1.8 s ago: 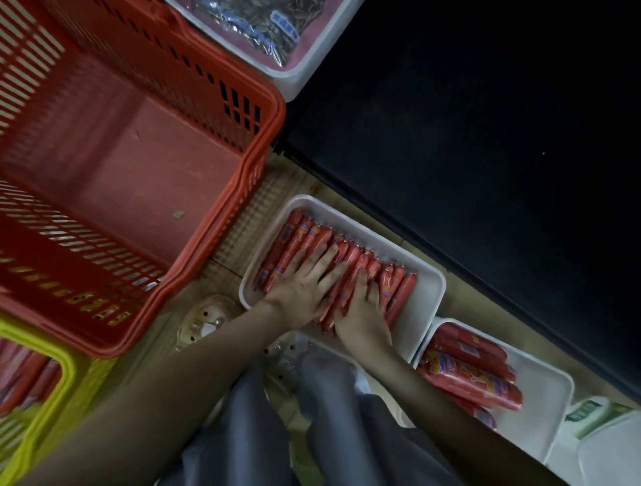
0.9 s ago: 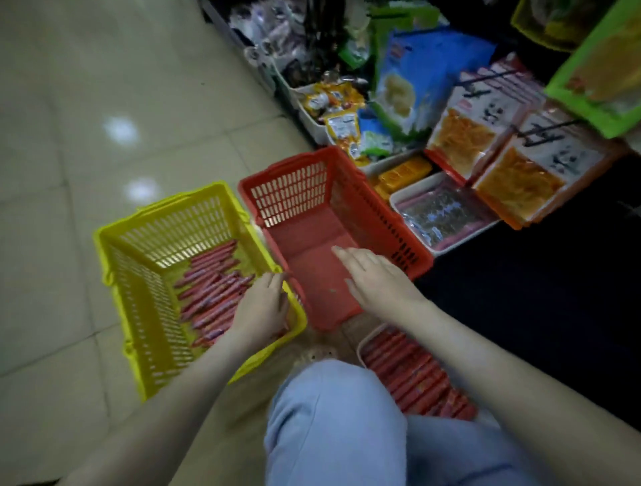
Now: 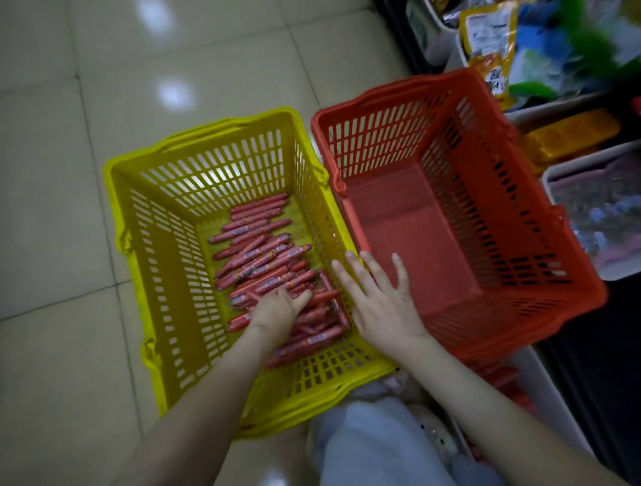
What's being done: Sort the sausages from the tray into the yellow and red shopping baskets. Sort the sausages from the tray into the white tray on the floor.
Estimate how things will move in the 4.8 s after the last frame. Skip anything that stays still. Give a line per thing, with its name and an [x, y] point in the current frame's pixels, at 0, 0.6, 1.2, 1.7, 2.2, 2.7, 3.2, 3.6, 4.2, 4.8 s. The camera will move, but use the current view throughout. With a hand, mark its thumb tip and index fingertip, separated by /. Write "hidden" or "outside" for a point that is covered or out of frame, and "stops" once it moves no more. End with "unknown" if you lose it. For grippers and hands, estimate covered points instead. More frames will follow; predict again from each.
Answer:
first bunch of thin red sausages: [290, 306] hidden hidden hidden hidden hidden hidden outside outside outside

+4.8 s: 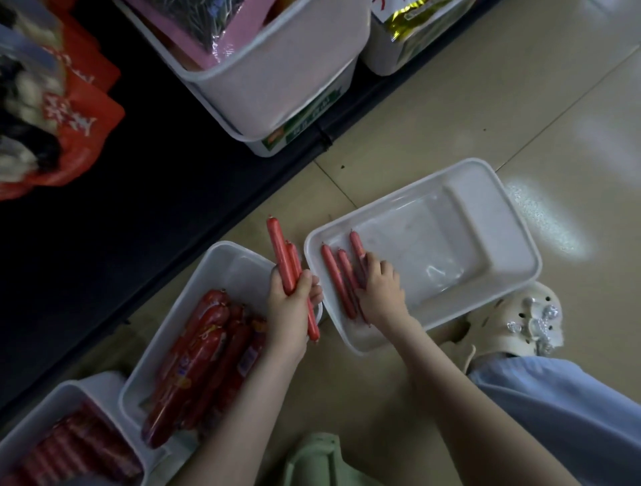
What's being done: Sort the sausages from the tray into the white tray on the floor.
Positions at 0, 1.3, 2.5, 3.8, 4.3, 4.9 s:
first bunch of thin red sausages: [344, 278] [360, 279] hidden hidden hidden hidden
left hand: [308, 272]/[304, 261] [346, 282]/[329, 245] unknown
right hand: [366, 286]/[368, 255] [383, 274]/[388, 243] unknown

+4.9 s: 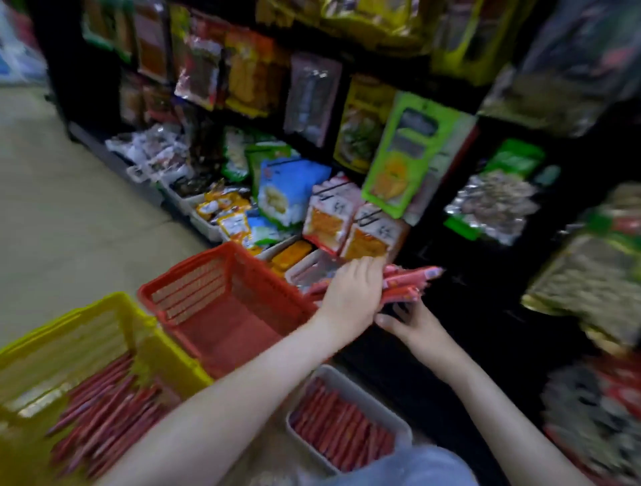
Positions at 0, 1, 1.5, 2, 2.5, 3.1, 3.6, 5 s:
second bunch of thin red sausages: [379, 284] outside outside outside outside outside outside outside
left hand: [378, 299]/[377, 262] outside outside outside outside outside outside outside
right hand: [372, 317]/[381, 279] outside outside outside outside outside outside outside

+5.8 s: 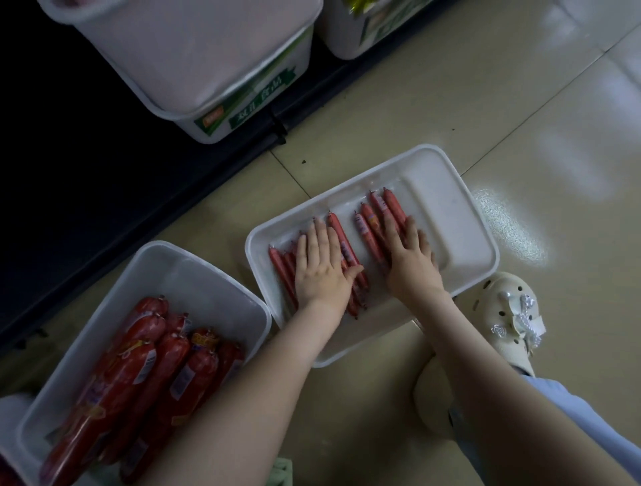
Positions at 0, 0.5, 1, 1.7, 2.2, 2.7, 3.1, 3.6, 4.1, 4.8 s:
second bunch of thin red sausages: [363, 243] [367, 244] [383, 247] [365, 248] [378, 242] [370, 242] stops
left hand: [360, 259]/[326, 223] [357, 250]/[345, 214] [390, 252]/[352, 229] [372, 267]/[373, 228] [394, 264]/[391, 224] [383, 267]/[382, 229] [350, 263]/[349, 213] unknown
right hand: [392, 261]/[393, 212] [381, 255]/[398, 217] [402, 256]/[440, 228] [371, 266]/[391, 226] [417, 250]/[420, 199] [401, 262]/[405, 227] [365, 263]/[366, 221] unknown

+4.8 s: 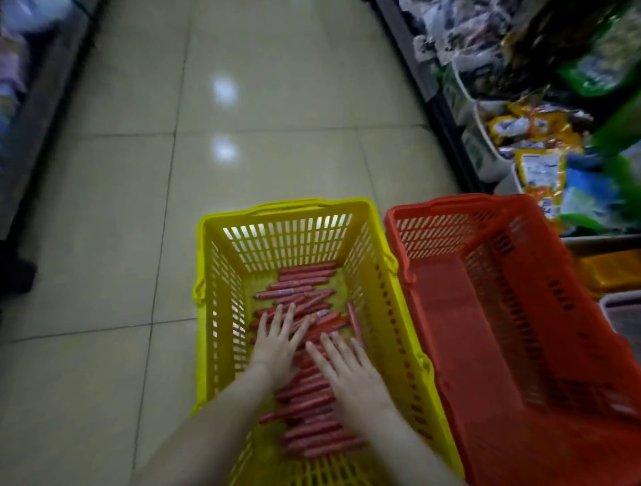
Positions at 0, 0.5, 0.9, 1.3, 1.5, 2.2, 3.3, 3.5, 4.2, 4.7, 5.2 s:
third bunch of thin red sausages: hidden [312, 348] [320, 355] [311, 322] [299, 311] [295, 308] hidden hidden hidden outside outside
left hand: [302, 361]/[310, 312] [307, 361]/[322, 322] [322, 377]/[333, 341] [315, 338]/[309, 331] [315, 329]/[309, 324] [310, 323]/[307, 322] unknown
right hand: [337, 438]/[317, 349] [325, 393]/[313, 374] [349, 365]/[345, 362] [340, 343]/[344, 300] [322, 372]/[326, 321] [322, 376]/[323, 345] unknown

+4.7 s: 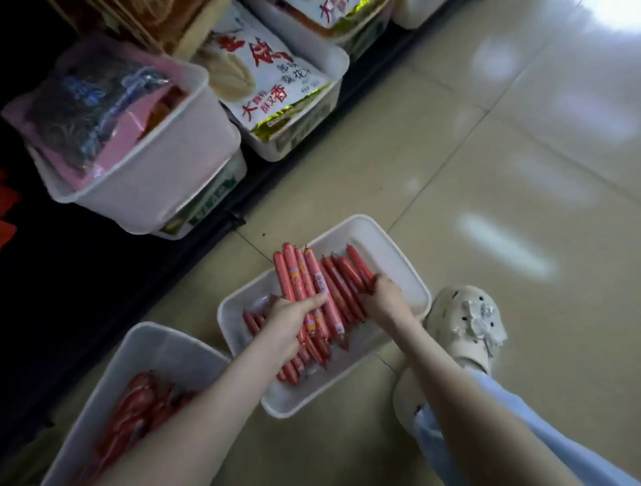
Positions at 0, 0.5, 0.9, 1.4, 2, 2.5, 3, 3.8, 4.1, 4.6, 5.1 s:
third bunch of thin red sausages: [311, 291] [310, 308] [303, 309] [298, 318] [280, 334] [275, 326] [268, 339] outside hidden hidden hidden
left hand: [329, 298]/[326, 291] [332, 315]/[329, 309] [326, 314]/[325, 307] [313, 323]/[313, 324] [284, 336]/[273, 303] [268, 341]/[263, 321] [246, 353]/[224, 325] outside unknown
right hand: [364, 292]/[373, 282] [346, 291]/[352, 264] [397, 300]/[388, 259] [385, 299]/[383, 259] [324, 325]/[323, 280] [277, 355]/[278, 313] [280, 354]/[283, 315] outside unknown

